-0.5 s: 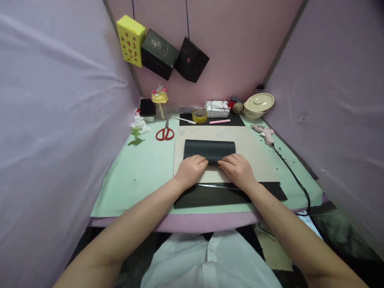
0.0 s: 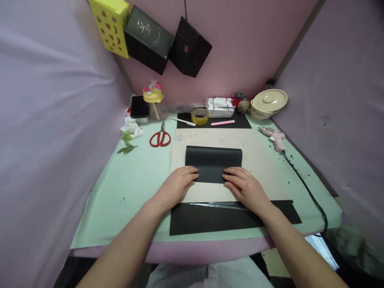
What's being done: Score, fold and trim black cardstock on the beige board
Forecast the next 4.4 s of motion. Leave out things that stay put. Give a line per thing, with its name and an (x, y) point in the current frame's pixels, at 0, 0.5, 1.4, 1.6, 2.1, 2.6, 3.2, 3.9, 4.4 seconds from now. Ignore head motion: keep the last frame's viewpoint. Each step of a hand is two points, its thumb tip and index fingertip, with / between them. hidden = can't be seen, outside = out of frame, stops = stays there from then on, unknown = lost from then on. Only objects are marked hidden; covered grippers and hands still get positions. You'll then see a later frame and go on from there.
left hand: (194, 181)/(199, 176) (193, 179)/(197, 174) (221, 212)/(208, 182) (223, 214)/(208, 182) (223, 211)/(209, 181) (223, 206)/(215, 179) (223, 206)/(215, 179) (216, 179)/(214, 176) (215, 177)/(217, 172)
right hand: (226, 183)/(222, 177) (226, 182)/(221, 176) (226, 184)/(221, 178) (229, 185)/(222, 178) (251, 183)/(238, 180) (243, 183)/(238, 178) (242, 182)/(239, 179) (242, 182)/(238, 176) (241, 180)/(237, 176)

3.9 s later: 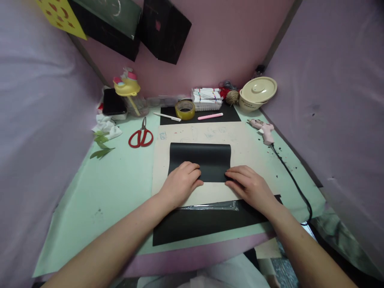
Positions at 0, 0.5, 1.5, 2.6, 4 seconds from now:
black cardstock sheet: (200, 162) (200, 161) (204, 181) (205, 179) (199, 172)
left hand: (202, 181)/(200, 177) (202, 179)/(203, 173) (206, 212)/(207, 193) (207, 200)/(206, 190) (200, 190)/(197, 184)
right hand: (229, 182)/(225, 176) (228, 180)/(225, 175) (235, 212)/(228, 195) (238, 198)/(234, 196) (231, 193)/(225, 191)

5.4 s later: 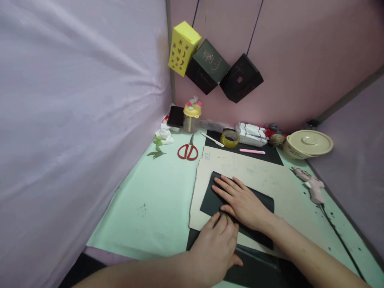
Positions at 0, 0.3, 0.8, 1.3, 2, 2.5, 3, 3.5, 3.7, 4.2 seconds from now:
black cardstock sheet: (239, 210) (237, 209) (237, 208) (237, 206) (237, 206) (241, 205) (239, 206) (245, 211) (247, 215) (249, 218)
left hand: (246, 263)/(237, 224) (246, 266)/(237, 224) (240, 257)/(237, 225) (244, 246)/(241, 213) (236, 203)/(229, 173) (232, 193)/(229, 174) (236, 190)/(234, 178) (259, 189)/(254, 193) (256, 190)/(248, 192) (231, 183)/(231, 187)
right hand: (221, 206)/(211, 187) (221, 206)/(213, 184) (219, 202)/(215, 177) (221, 197)/(215, 178) (227, 202)/(227, 178) (257, 206)/(257, 188) (252, 188)/(252, 184) (264, 191)/(265, 194) (268, 193)/(271, 199) (288, 198)/(285, 204)

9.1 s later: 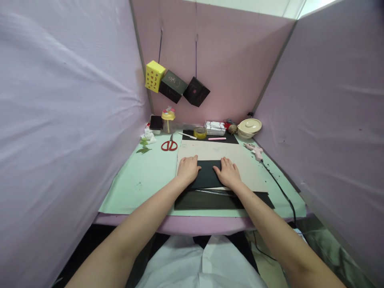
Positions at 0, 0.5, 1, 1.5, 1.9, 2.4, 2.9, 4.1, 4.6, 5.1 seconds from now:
black cardstock sheet: (206, 174) (216, 166) (211, 154) (211, 149) (208, 159) (207, 167) (207, 169) (203, 142) (201, 145) (202, 148)
left hand: (200, 167)/(197, 158) (207, 152)/(207, 153) (204, 145)/(201, 149) (185, 140)/(194, 142) (182, 166)/(191, 162) (180, 180)/(192, 176) (196, 179)/(196, 155) (178, 145)/(190, 146) (184, 148)/(198, 155) (194, 171)/(201, 159)
right hand: (215, 166)/(221, 158) (214, 150)/(213, 150) (228, 146)/(230, 149) (243, 147)/(240, 149) (239, 172)/(233, 169) (238, 183)/(228, 180) (219, 171)/(217, 154) (226, 157)/(224, 153) (225, 158)/(222, 156) (226, 156)/(223, 157)

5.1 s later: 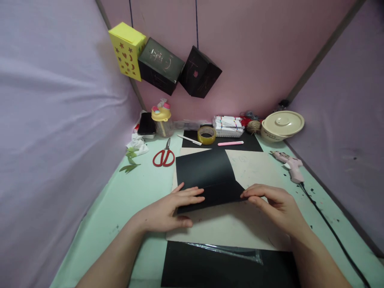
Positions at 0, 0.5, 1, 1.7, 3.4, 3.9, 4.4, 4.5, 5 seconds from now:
black cardstock sheet: (208, 181) (208, 179) (207, 182) (204, 184) (231, 201) (241, 225) (211, 193) (205, 182) (228, 203)
left hand: (193, 229)/(206, 199) (189, 190)/(197, 181) (186, 182)/(192, 187) (184, 183)/(185, 176) (218, 192)/(215, 177) (228, 237)/(233, 207) (203, 204)/(201, 189) (201, 196)/(198, 183) (219, 220)/(218, 199)
right hand: (249, 198)/(245, 198) (237, 181)/(236, 179) (215, 212)/(214, 189) (221, 205)/(214, 195) unknown

